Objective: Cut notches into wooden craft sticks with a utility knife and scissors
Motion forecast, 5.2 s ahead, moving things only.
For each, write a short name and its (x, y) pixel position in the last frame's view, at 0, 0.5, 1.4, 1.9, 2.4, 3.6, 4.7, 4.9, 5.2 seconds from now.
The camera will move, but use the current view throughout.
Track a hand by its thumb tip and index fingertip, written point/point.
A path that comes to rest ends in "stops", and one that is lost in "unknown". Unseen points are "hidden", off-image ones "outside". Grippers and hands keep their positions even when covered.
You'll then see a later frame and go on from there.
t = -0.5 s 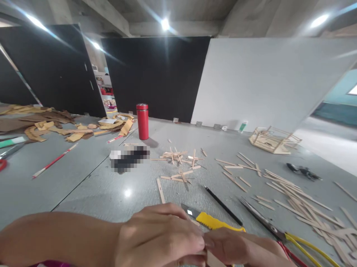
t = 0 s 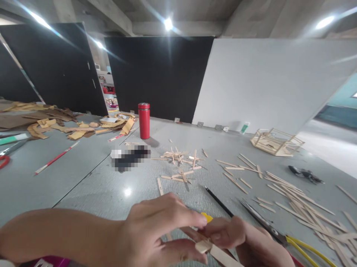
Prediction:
notched wooden craft stick: (211, 248) (210, 230) (196, 202) hidden hidden hidden (191, 219) stops
left hand: (214, 261)/(217, 226) (195, 222)/(200, 223) (190, 204)/(191, 206) (186, 206)/(194, 201) (183, 198)/(188, 201) (181, 238)/(183, 242) (184, 226)/(191, 220) stops

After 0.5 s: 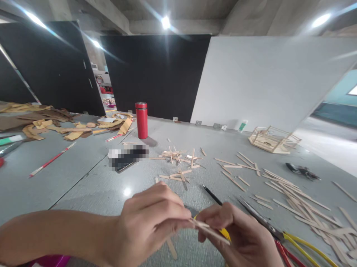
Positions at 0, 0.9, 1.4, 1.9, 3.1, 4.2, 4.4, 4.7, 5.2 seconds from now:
notched wooden craft stick: (206, 229) (194, 201) hidden hidden hidden (188, 218) (189, 218) (188, 218) (194, 221)
left hand: (191, 222)/(196, 222) (188, 203)/(189, 205) (184, 205)/(192, 200) (181, 197)/(185, 201) (179, 237)/(182, 241) (181, 226)/(189, 219) (182, 226)/(190, 220) (182, 224)/(190, 220) (182, 220)/(187, 223)
right hand: (201, 224)/(212, 238) (201, 196)/(193, 202) (268, 167)/(267, 165) (265, 194)/(266, 192) (242, 208)/(257, 221) (193, 212)/(193, 225) (193, 213)/(192, 225) (192, 213)/(191, 222) (240, 186)/(222, 167)

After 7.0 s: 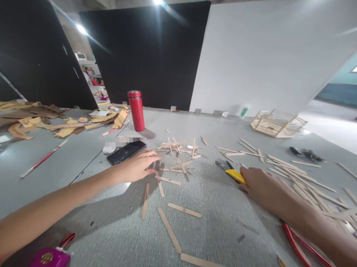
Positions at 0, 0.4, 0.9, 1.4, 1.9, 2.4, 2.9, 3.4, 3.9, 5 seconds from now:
yellow utility knife: (234, 174) (244, 179) stops
interlocked craft stick cross: (169, 147) (169, 147) (169, 147) (167, 148) (196, 194) (212, 205) (229, 179) (226, 181) stops
interlocked craft stick cross: (177, 147) (177, 147) (177, 147) (177, 147) (177, 147) (177, 147) (177, 147) (177, 147) (170, 131) (169, 129)
left hand: (155, 169)/(164, 161) (166, 151)/(168, 144) (165, 146)/(165, 140) (169, 149)/(168, 143) (183, 189)/(182, 198) (187, 193)/(185, 199) (162, 155)/(162, 149) (168, 151)/(169, 145) (174, 135)/(173, 130) (171, 144)/(171, 138)
right hand: (242, 181)/(243, 185) (210, 217)/(204, 220) unknown

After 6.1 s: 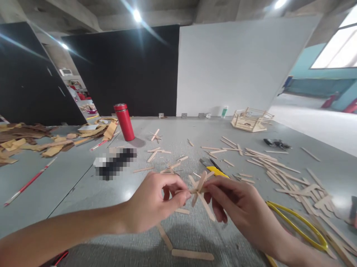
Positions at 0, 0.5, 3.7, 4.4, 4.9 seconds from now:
interlocked craft stick cross: (198, 190) (193, 215) (184, 212) (188, 215) (188, 216)
left hand: (190, 194)/(188, 200) (190, 227)/(193, 200) (186, 217)/(183, 208) (185, 218)/(184, 195) (183, 218)/(186, 211)
right hand: (205, 184)/(202, 199) (205, 211)/(194, 213) (208, 197)/(204, 218) (203, 209)/(200, 215) (205, 214)/(201, 218)

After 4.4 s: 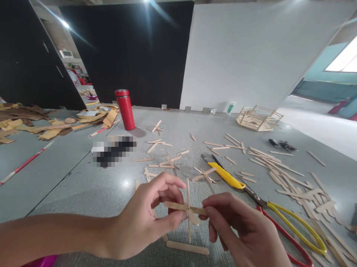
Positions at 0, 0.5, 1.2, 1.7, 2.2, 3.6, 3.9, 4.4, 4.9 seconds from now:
black pencil: (217, 161) (217, 161) (217, 161) (217, 161) (217, 161) (229, 221) (207, 205) (214, 212) (209, 211)
interlocked craft stick cross: (189, 211) (189, 212) (168, 200) (166, 191) (167, 191) (169, 198) (170, 201) (171, 203) (166, 200)
left hand: (186, 213)/(186, 190) (184, 213)/(187, 206) (167, 193)/(177, 199) (161, 191)/(167, 195) (163, 197)/(170, 194) (162, 197)/(172, 194) (163, 203)/(169, 194) (164, 221)/(177, 222) (169, 226)/(173, 200)
right hand: (205, 206)/(202, 211) (207, 211)/(202, 215) (262, 186)/(260, 191) unknown

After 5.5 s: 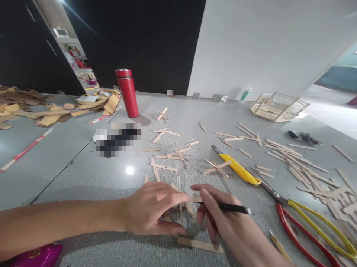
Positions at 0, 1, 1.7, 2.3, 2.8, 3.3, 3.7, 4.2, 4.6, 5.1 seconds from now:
black pencil: (226, 207) (246, 244) (258, 240) (255, 252) (253, 242) (255, 244) (259, 237) (262, 215) (250, 225) (241, 219)
plain wooden craft stick: (200, 245) (200, 245) (200, 245) (197, 231) (195, 221) (195, 222) (199, 223) (205, 219) (199, 217) (199, 216)
interlocked craft stick cross: (182, 200) (187, 208) (190, 202) (184, 189) (182, 177) (188, 173) stops
left hand: (186, 236)/(190, 201) (181, 211)/(198, 204) (185, 238)/(204, 233) (188, 240)/(198, 214) (174, 199)/(185, 197) (177, 201)/(184, 200) (185, 243)/(193, 227) (181, 253)/(199, 235) (180, 248)/(198, 235) (176, 236)/(196, 236)
right hand: (199, 186)/(197, 208) (207, 215)/(194, 205) (206, 201)/(199, 201) (201, 235)/(207, 251) (204, 217)/(204, 232) (204, 220)/(205, 235) (201, 223)/(215, 237) (207, 198)/(231, 224) (198, 209)/(221, 227) (195, 208)/(214, 229)

